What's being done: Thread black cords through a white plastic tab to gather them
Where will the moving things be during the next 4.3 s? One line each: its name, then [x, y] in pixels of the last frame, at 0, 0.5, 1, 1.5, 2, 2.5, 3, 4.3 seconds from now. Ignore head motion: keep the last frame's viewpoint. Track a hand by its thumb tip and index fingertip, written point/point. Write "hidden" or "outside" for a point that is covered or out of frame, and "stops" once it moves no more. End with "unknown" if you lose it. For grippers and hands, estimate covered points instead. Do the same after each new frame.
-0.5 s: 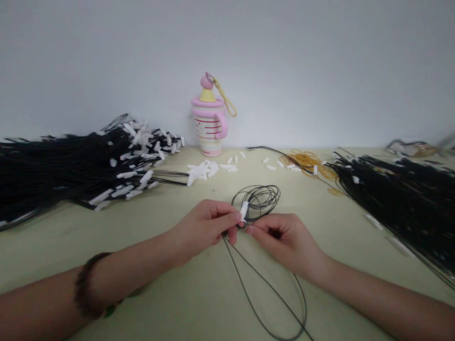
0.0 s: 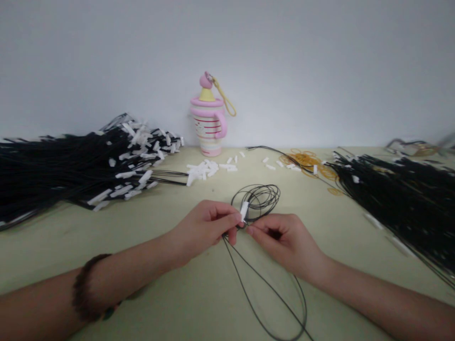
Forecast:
bundle of looped black cords with white plastic tab: [245, 210] [250, 217] [242, 202] [271, 268] [240, 204] [234, 200] [241, 209] [246, 214]
left hand: [244, 216]/[244, 230] [246, 227]/[241, 247] [239, 208]/[241, 225] [254, 283]/[247, 301] [239, 210]/[238, 225] [233, 208]/[234, 220] [239, 214]/[239, 226] [242, 223]/[243, 235]
right hand: [253, 230]/[255, 245] [256, 237]/[256, 250] [254, 233]/[245, 237] [277, 204]/[269, 193] [258, 271]/[235, 265] [335, 147]/[335, 146] [255, 236]/[262, 255] [257, 237]/[266, 254]

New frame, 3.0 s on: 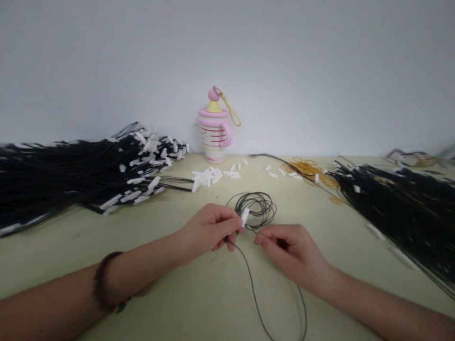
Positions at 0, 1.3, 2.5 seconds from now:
bundle of looped black cords with white plastic tab: [246, 216] [251, 221] [254, 224]
left hand: [244, 221]/[244, 233] [248, 230]/[248, 242] [253, 233]/[248, 250]

